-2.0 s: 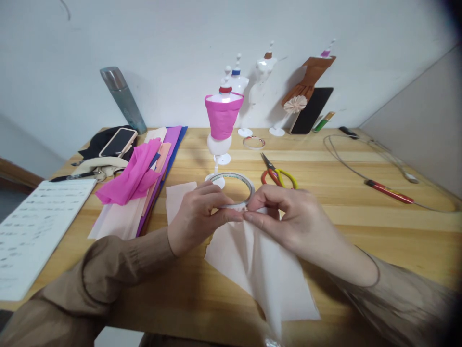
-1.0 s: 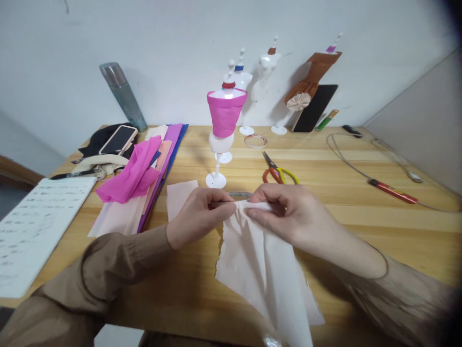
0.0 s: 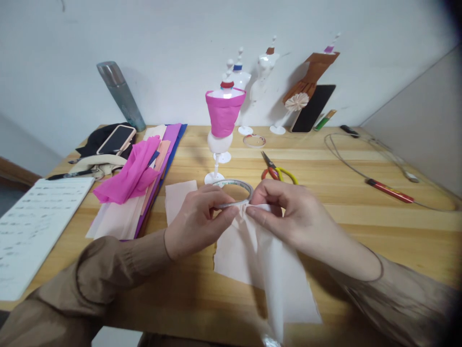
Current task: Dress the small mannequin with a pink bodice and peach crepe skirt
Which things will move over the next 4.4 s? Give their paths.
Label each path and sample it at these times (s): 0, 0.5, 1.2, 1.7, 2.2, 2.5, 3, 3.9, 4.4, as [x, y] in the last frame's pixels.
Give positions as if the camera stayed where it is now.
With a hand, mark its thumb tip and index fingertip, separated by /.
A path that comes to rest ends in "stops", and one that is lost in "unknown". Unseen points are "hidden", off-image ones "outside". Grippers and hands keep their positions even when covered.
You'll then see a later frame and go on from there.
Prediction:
large peach crepe paper sheet: [263, 262] [264, 263] [263, 263] [258, 265] [247, 276] [252, 249] [266, 220] [256, 230] [250, 276]
thin white tape roll: [232, 195] [232, 195] [231, 195] [216, 209] [226, 192] [232, 183] [261, 156] [244, 174] [235, 179]
left hand: [236, 207]/[235, 215] [235, 208]/[234, 217] [235, 210]/[237, 215] [232, 196]/[224, 210] [231, 203]/[227, 211] [219, 177]/[217, 177] [241, 227]/[235, 219] [225, 183]/[223, 185] [227, 201]/[218, 214]
right hand: [248, 208]/[259, 215] [245, 205]/[259, 213] [246, 205]/[259, 213] [241, 201]/[254, 206] [237, 205]/[256, 220] [250, 180]/[259, 198] [269, 159]/[280, 175] [254, 175]/[267, 190] [238, 196]/[233, 211]

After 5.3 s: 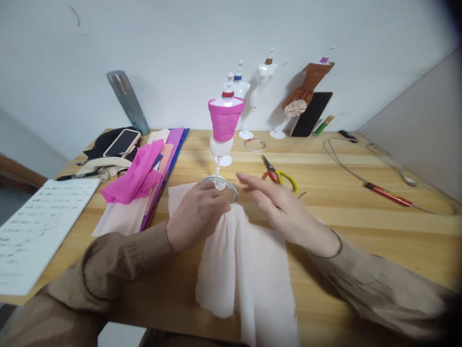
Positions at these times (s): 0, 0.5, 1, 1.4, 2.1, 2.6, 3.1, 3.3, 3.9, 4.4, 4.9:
large peach crepe paper sheet: [245, 270] [245, 260] [249, 259] [247, 248] [250, 255] [252, 256] [257, 264] [258, 270] [262, 266] [268, 269] [267, 271]
thin white tape roll: [219, 191] [232, 194] [235, 190] [228, 182] [229, 186] [231, 187] [224, 203] [219, 208] [234, 204] [233, 197] [235, 199]
left hand: [231, 205]/[221, 217] [232, 199]/[231, 208] [235, 199]/[232, 208] [234, 194]/[230, 202] [234, 197]/[232, 203] [236, 200]/[234, 208] [233, 194]/[230, 208] [228, 186]/[228, 213] [238, 213]/[222, 223] [242, 217]/[228, 227] [241, 220]/[225, 230]

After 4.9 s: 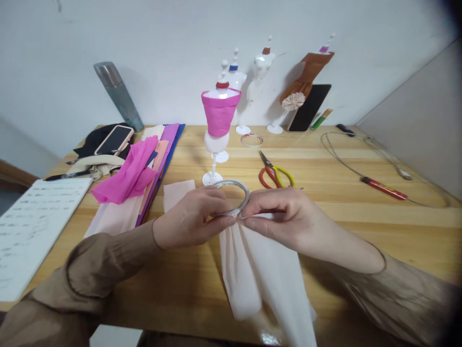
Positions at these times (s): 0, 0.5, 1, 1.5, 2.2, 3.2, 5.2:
large peach crepe paper sheet: [263, 272] [262, 270] [260, 267] [262, 264] [261, 264] [253, 258] [252, 223]
thin white tape roll: [230, 198] [226, 195] [221, 193] [222, 193] [224, 195] [223, 194] [198, 197]
left hand: [237, 219]/[220, 230] [235, 213]/[221, 225] [231, 210]/[216, 223] [231, 211]/[214, 223] [233, 214]/[218, 226] [226, 205]/[213, 212] [215, 182]/[211, 194]
right hand: [242, 219]/[242, 227] [242, 213]/[245, 222] [242, 210]/[240, 221] [243, 207]/[247, 217] [241, 207]/[249, 214] [253, 191]/[252, 184] [272, 234]/[267, 220]

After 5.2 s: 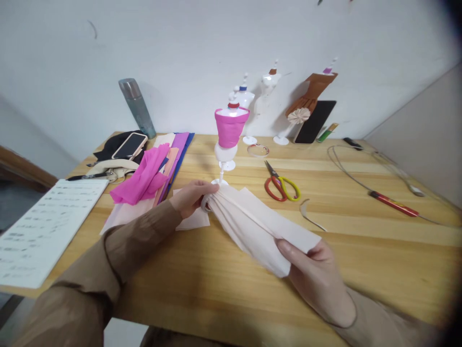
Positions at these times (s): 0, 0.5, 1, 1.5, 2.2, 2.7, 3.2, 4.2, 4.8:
large peach crepe paper sheet: [258, 229] [277, 245] [248, 269] [239, 246] [253, 250] [252, 259] stops
thin white tape roll: [207, 201] [207, 209] [237, 204] [221, 195] [226, 194] [228, 197] [230, 197] [227, 194] [226, 194]
left hand: [224, 189]/[219, 199] [225, 200]/[213, 209] [233, 225]/[218, 218] [227, 208]/[213, 213] [238, 214]/[221, 215] [243, 219]/[222, 218] [246, 223]/[220, 218] [241, 220]/[217, 218] [239, 219]/[217, 218]

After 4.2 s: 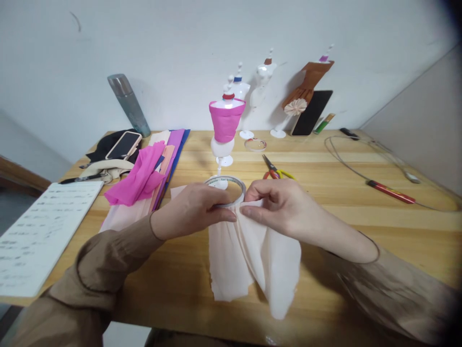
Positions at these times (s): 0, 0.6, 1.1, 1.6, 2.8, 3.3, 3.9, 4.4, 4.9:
large peach crepe paper sheet: [254, 254] [256, 255] [256, 254] [257, 255] [266, 258] [261, 248] stops
thin white tape roll: [224, 191] [224, 191] [226, 192] [224, 191] [230, 206] [230, 194] stops
left hand: [240, 217]/[216, 215] [238, 215]/[215, 215] [241, 219]/[217, 218] [236, 214]/[219, 215] [240, 212]/[230, 219] [238, 208]/[231, 215] stops
right hand: [240, 207]/[250, 213] [245, 207]/[248, 216] [244, 208]/[254, 212] [247, 209]/[247, 212] [248, 211]/[255, 213] [247, 205]/[256, 211] [248, 207]/[249, 214] [245, 208]/[241, 215] [244, 207]/[245, 214]

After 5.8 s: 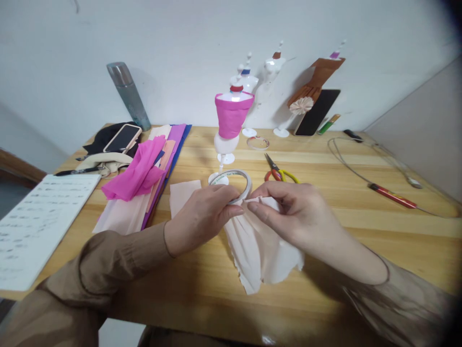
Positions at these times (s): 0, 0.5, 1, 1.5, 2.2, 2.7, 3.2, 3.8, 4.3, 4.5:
large peach crepe paper sheet: [261, 246] [262, 247] [262, 248] [262, 250] [261, 251] [260, 253] [257, 249] [256, 242] [250, 235] [247, 230]
thin white tape roll: [231, 187] [231, 187] [232, 188] [232, 188] [231, 189] [230, 190] [234, 194] [226, 185] [220, 194] [218, 178]
left hand: [242, 206]/[232, 210] [241, 207]/[233, 210] [244, 209]/[233, 212] [244, 211]/[235, 210] [242, 213]/[233, 214] [242, 212]/[229, 217] [239, 201]/[226, 212] [234, 199]/[227, 208] [220, 205]/[211, 215] [224, 195]/[216, 203]
right hand: [249, 202]/[250, 210] [248, 206]/[248, 213] [246, 203]/[253, 213] [248, 205]/[253, 217] [247, 204]/[256, 214] [245, 205]/[258, 214] [242, 207]/[253, 212] [261, 203]/[258, 208] [266, 219]/[252, 210] [258, 202]/[251, 200]

